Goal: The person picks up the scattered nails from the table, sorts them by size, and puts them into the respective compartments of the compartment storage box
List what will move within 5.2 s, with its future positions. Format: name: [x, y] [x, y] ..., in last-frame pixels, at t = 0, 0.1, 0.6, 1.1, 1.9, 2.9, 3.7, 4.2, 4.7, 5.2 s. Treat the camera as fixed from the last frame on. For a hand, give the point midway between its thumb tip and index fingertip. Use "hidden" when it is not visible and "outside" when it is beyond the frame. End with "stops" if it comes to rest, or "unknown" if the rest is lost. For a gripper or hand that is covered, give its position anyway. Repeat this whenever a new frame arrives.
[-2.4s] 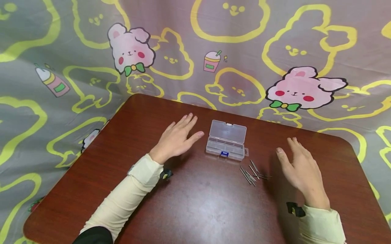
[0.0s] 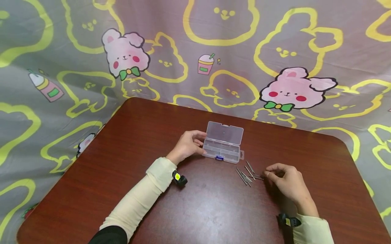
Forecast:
silver metal nail: [259, 178] [259, 178] [258, 179] [257, 178] [255, 167] [246, 159] [236, 154] [231, 155] [227, 157] [227, 157]
right hand: [265, 172] [264, 174] [262, 180] [261, 181] [262, 169] [251, 159] [240, 156] [237, 156] [236, 155] [240, 159]

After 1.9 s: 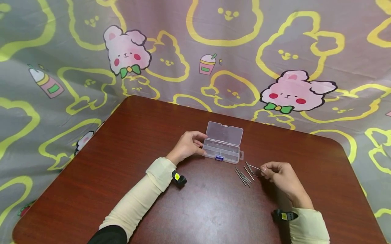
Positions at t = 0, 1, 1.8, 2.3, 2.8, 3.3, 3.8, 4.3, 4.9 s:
silver metal nail: [255, 167] [245, 160] [236, 154] [231, 156] [227, 157] stops
right hand: [262, 170] [250, 160] [240, 157] [237, 156] [236, 155] [240, 159] [245, 167] [250, 174] [252, 181]

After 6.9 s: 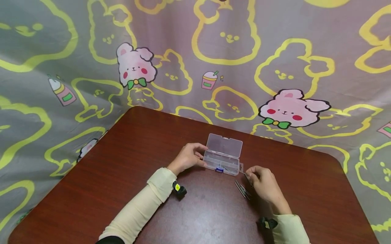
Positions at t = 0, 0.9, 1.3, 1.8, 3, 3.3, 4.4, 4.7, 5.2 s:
long silver nail: [243, 173] [233, 161] [229, 159] [226, 159] hidden hidden hidden hidden hidden
right hand: [249, 175] [237, 162] [234, 160] [229, 158] [240, 165] [244, 168] [257, 185] [259, 190] [261, 194]

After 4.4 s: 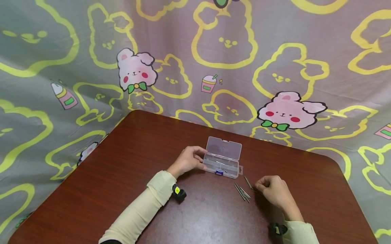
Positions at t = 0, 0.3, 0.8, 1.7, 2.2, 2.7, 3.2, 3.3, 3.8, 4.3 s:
short thin nail: [253, 188] [253, 188] [254, 191] [255, 184] [243, 175] [234, 168] [223, 163] [221, 163] [214, 162] [211, 163]
right hand: [257, 187] [258, 192] [261, 196] [258, 184] [248, 177] [237, 170] [227, 166] [225, 165] [217, 165] [213, 164]

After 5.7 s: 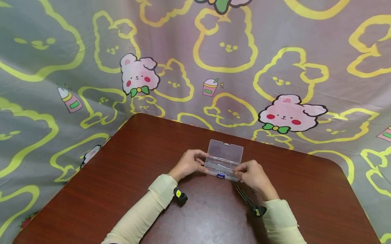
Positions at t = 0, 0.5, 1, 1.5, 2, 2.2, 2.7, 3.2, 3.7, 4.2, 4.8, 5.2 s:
short thin nail: hidden hidden [255, 191] [255, 191] [255, 192] [255, 192] [255, 190] [247, 178] [237, 170] [227, 166] [216, 164] [214, 165]
right hand: [235, 173] [247, 182] [257, 193] [258, 195] [257, 194] [258, 197] [258, 194] [250, 181] [240, 173] [230, 169] [220, 167] [218, 168]

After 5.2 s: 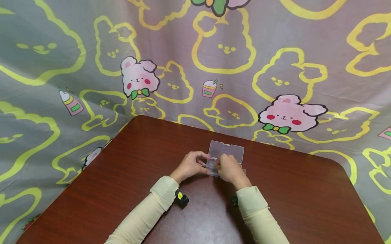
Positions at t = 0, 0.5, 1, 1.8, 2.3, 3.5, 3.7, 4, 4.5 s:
long silver nail: [250, 186] [250, 186] [250, 186] [250, 186] [249, 185] [247, 176] [243, 174] [238, 170] [230, 169]
right hand: [218, 169] [217, 168] [237, 168] [251, 185] [254, 193] [253, 181] [249, 177] [242, 173] [234, 173]

